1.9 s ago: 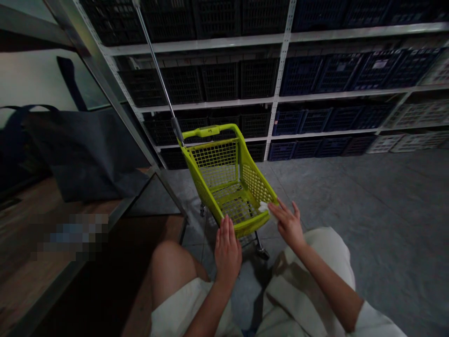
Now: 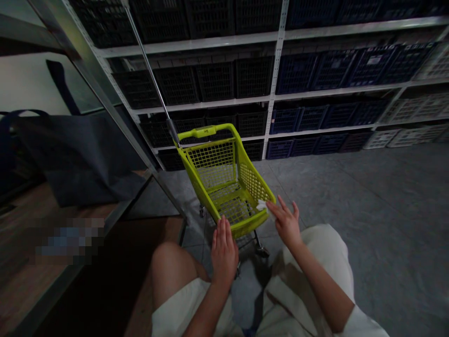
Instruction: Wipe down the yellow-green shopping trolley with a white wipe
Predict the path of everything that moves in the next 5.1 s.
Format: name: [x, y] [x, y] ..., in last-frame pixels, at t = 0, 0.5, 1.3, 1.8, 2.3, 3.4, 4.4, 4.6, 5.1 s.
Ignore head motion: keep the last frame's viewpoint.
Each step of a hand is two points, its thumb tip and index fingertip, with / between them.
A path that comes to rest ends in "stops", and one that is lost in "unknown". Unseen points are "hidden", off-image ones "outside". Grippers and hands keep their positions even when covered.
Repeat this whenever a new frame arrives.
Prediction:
yellow-green shopping trolley: [225, 184] [226, 184] [226, 185] [228, 183] [235, 183] [267, 183] [291, 190] stops
white wipe: [262, 205] [238, 219] [265, 205] [253, 207] [230, 215] [242, 213] [293, 204] [262, 219] [282, 209]
left hand: [229, 240]/[227, 220] [228, 240]/[227, 221] [231, 238]/[228, 219] [211, 225]/[211, 204] [223, 234]/[225, 208] [240, 242]/[239, 218] [259, 251]/[258, 225] stops
right hand: [278, 221]/[264, 205] [258, 231]/[242, 216] [280, 213]/[267, 203] [263, 211]/[254, 207] [246, 217]/[234, 213] [259, 229]/[245, 215] [307, 225]/[293, 203] [281, 244]/[265, 223] [295, 234]/[283, 213]

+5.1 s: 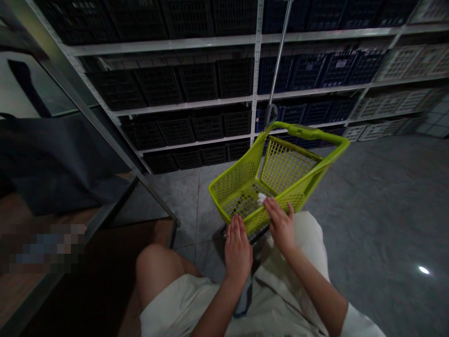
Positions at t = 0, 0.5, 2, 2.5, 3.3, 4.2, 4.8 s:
yellow-green shopping trolley: [269, 182] [269, 180] [274, 174] [265, 175] [259, 177] [259, 179] [261, 179]
white wipe: [262, 198] [272, 190] [235, 197] [265, 186] [242, 197] [248, 199] [263, 192]
left hand: [242, 238]/[240, 215] [240, 235]/[237, 213] [232, 217]/[234, 203] [226, 222]/[223, 205] [226, 228]/[219, 208] [231, 231]/[225, 210] [232, 231]/[226, 212]
right hand: [274, 220]/[262, 201] [282, 211]/[270, 194] [246, 213]/[233, 199] [274, 204]/[262, 186] [251, 216]/[238, 198] [263, 215]/[247, 198] [274, 212]/[260, 192]

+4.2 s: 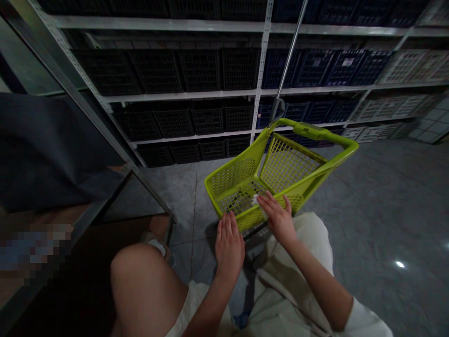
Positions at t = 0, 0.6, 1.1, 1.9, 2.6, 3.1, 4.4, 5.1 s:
white wipe: [256, 199] [272, 192] [251, 203] [257, 199] [239, 206] [255, 200] [240, 206] [262, 196]
right hand: [272, 216]/[256, 198] [284, 213]/[270, 192] [270, 221]/[254, 202] [270, 222]/[258, 200] [254, 228]/[239, 209] [268, 221]/[254, 200] [261, 226]/[243, 208] [280, 215]/[264, 196]

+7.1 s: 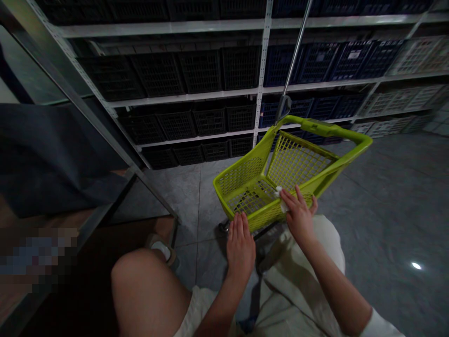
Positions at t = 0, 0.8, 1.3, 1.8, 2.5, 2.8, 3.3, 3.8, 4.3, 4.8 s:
yellow-green shopping trolley: [281, 177] [282, 176] [282, 178] [282, 178] [282, 177] [282, 177] [283, 177] [282, 177] [280, 178] [269, 187]
white wipe: [280, 194] [244, 209] [252, 207] [265, 199] [244, 210] [281, 193] [276, 196] [260, 203] [246, 208] [268, 194]
left hand: [248, 234]/[244, 212] [247, 235]/[245, 214] [248, 235]/[246, 214] [249, 235]/[245, 213] [247, 235]/[245, 214] [249, 235]/[245, 213] [247, 233]/[244, 213] [246, 234]/[243, 213] [238, 233]/[238, 212] [221, 234]/[217, 215]
right hand: [290, 213]/[276, 192] [263, 232]/[245, 212] [270, 229]/[254, 208] [278, 222]/[264, 201] [263, 231]/[246, 213] [292, 212]/[280, 191] [288, 213]/[274, 193] [279, 220]/[263, 200] [270, 224]/[251, 206] [282, 209]/[268, 190]

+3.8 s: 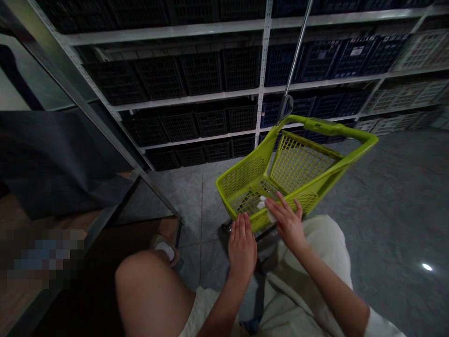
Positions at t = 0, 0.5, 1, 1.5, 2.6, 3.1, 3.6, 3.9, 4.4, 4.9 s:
yellow-green shopping trolley: [284, 177] [282, 178] [270, 187] [247, 186] [240, 184] stops
white wipe: [262, 203] [249, 208] [270, 194] [241, 197] [245, 190] [265, 179] [285, 169] [243, 209] [281, 178] [251, 201]
left hand: [249, 234]/[246, 214] [240, 233]/[240, 212] [224, 234]/[219, 215] [232, 224]/[228, 202] [241, 214]/[238, 194] stops
right hand: [282, 220]/[265, 200] [272, 224]/[253, 206] [284, 209]/[270, 191] [259, 212]/[241, 197] [260, 198]/[244, 189] [260, 199]/[248, 186] [296, 179]/[283, 162] [251, 207]/[238, 193] [288, 182]/[276, 167] [264, 200]/[248, 188]

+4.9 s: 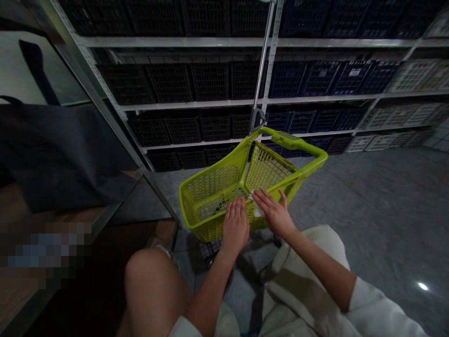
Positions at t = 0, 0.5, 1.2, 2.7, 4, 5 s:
white wipe: [255, 206] [254, 206] [272, 190] [287, 186] [250, 214] [277, 195]
right hand: [268, 206]/[253, 193] [267, 205]/[255, 190] [281, 197]/[269, 182] [296, 191]/[282, 176] [257, 214]/[242, 198] [290, 197]/[274, 184]

